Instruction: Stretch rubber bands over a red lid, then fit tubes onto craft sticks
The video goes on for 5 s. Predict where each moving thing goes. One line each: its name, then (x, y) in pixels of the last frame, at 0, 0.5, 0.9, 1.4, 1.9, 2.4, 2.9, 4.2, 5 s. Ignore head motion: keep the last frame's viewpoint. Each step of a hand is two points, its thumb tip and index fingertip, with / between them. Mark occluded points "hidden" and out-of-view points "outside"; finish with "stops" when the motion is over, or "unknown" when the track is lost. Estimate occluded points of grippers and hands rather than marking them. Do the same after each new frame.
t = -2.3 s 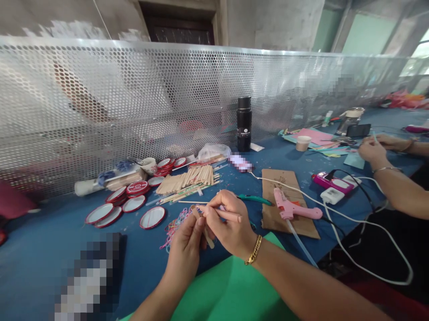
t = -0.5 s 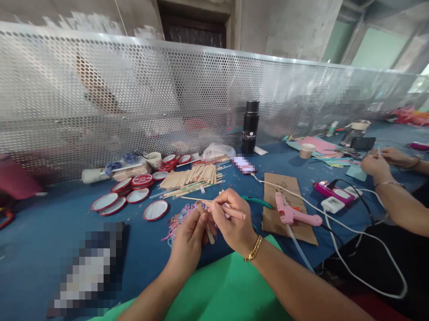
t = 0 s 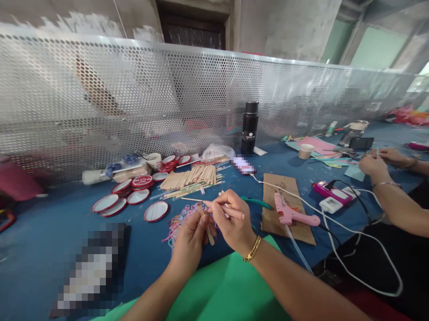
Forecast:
wooden craft stick: (206, 226) (209, 230) stops
right hand: (213, 203)/(212, 209) (214, 205)/(215, 208) (216, 205)/(216, 212) (213, 206)/(213, 215) stops

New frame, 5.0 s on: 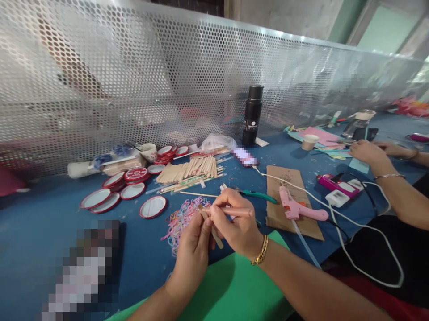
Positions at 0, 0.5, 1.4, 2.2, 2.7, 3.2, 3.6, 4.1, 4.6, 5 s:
pink pen-shaped craft tool: (229, 211) (228, 208) (227, 203) (226, 196) (226, 196) (224, 198) (223, 200) (228, 198) stops
left hand: (214, 217)/(216, 233) (214, 217)/(216, 235) (217, 217)/(219, 233) (220, 223)/(217, 226) (217, 221)/(215, 215) (219, 223)/(218, 219) (217, 221)/(218, 221) (217, 220)/(220, 225) (217, 221)/(220, 232) (218, 222)/(221, 234)
right hand: (216, 206)/(216, 216) (216, 204)/(217, 214) (214, 201)/(215, 214) (205, 197)/(215, 199) (205, 197)/(214, 204) (209, 201)/(214, 201) (210, 204)/(213, 209) (218, 197)/(222, 205) (217, 199)/(222, 202) (218, 195)/(222, 200)

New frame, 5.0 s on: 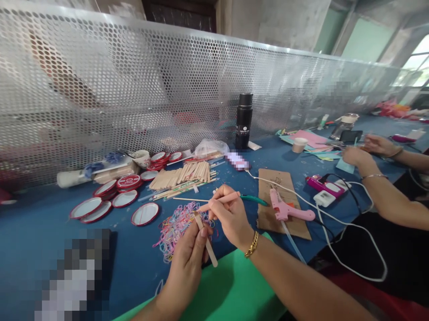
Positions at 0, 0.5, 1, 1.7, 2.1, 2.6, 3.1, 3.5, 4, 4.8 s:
pink pen-shaped craft tool: (219, 202) (221, 201) (222, 200) (221, 201) (221, 201) (216, 205) (211, 204) (210, 205) (213, 203) (220, 200)
right hand: (209, 201)/(213, 205) (211, 198)/(214, 204) (212, 198)/(216, 204) (212, 199)/(216, 204) (212, 199)/(217, 205) (207, 204)/(211, 215) (203, 206)/(209, 210) (204, 206)/(210, 210) (204, 204)/(207, 207) (213, 197)/(210, 204)

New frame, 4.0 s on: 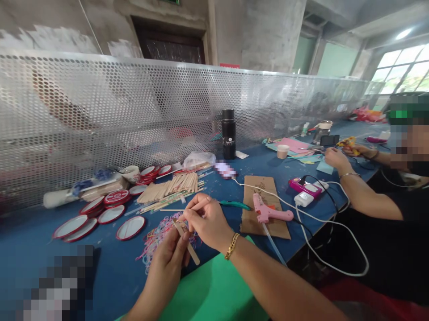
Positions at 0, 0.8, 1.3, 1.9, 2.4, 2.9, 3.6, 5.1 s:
right hand: (184, 213)/(186, 215) (192, 205)/(189, 212) (189, 209)/(195, 218) (189, 209)/(193, 219) (189, 209)/(194, 220) (190, 210)/(194, 219) (189, 211)/(193, 221) (191, 207)/(195, 217)

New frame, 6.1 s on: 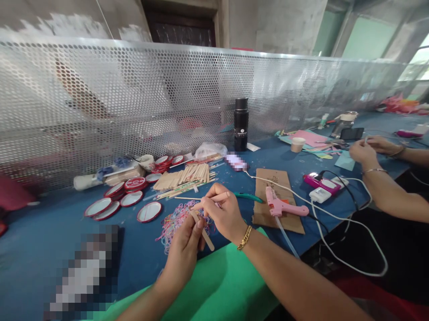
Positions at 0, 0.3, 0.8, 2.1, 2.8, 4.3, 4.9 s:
pink pen-shaped craft tool: (210, 202) (213, 199) (211, 201) (215, 195) (216, 194) (214, 200) (212, 202)
right hand: (203, 197)/(207, 208) (204, 196)/(208, 205) (203, 198)/(207, 208) (208, 191)/(212, 200) (209, 190)/(213, 200) (206, 196)/(210, 204) (205, 196)/(211, 207)

